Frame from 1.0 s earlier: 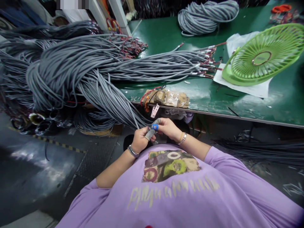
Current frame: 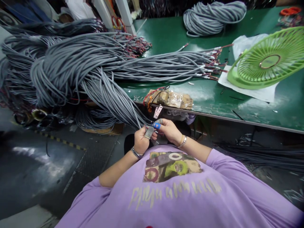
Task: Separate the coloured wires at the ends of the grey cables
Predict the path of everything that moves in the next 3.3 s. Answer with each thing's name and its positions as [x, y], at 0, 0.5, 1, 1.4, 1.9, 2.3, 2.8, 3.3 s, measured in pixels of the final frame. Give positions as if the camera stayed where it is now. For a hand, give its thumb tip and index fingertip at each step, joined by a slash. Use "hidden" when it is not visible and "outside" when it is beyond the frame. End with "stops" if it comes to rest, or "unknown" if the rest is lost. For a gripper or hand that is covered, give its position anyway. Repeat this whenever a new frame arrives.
left hand: [154, 128]/[154, 132] [151, 127]/[153, 131] [154, 122]/[154, 126] [156, 122]/[156, 128] [153, 125]/[153, 127] [153, 124]/[154, 125] [154, 125]/[155, 127] [151, 127]/[151, 126]
right hand: [153, 125]/[156, 126] [160, 116]/[163, 122] [160, 104]/[155, 112] [163, 103]/[156, 112] [161, 106]/[156, 112] [162, 105]/[159, 114] [163, 102]/[155, 111] [161, 106]/[157, 114]

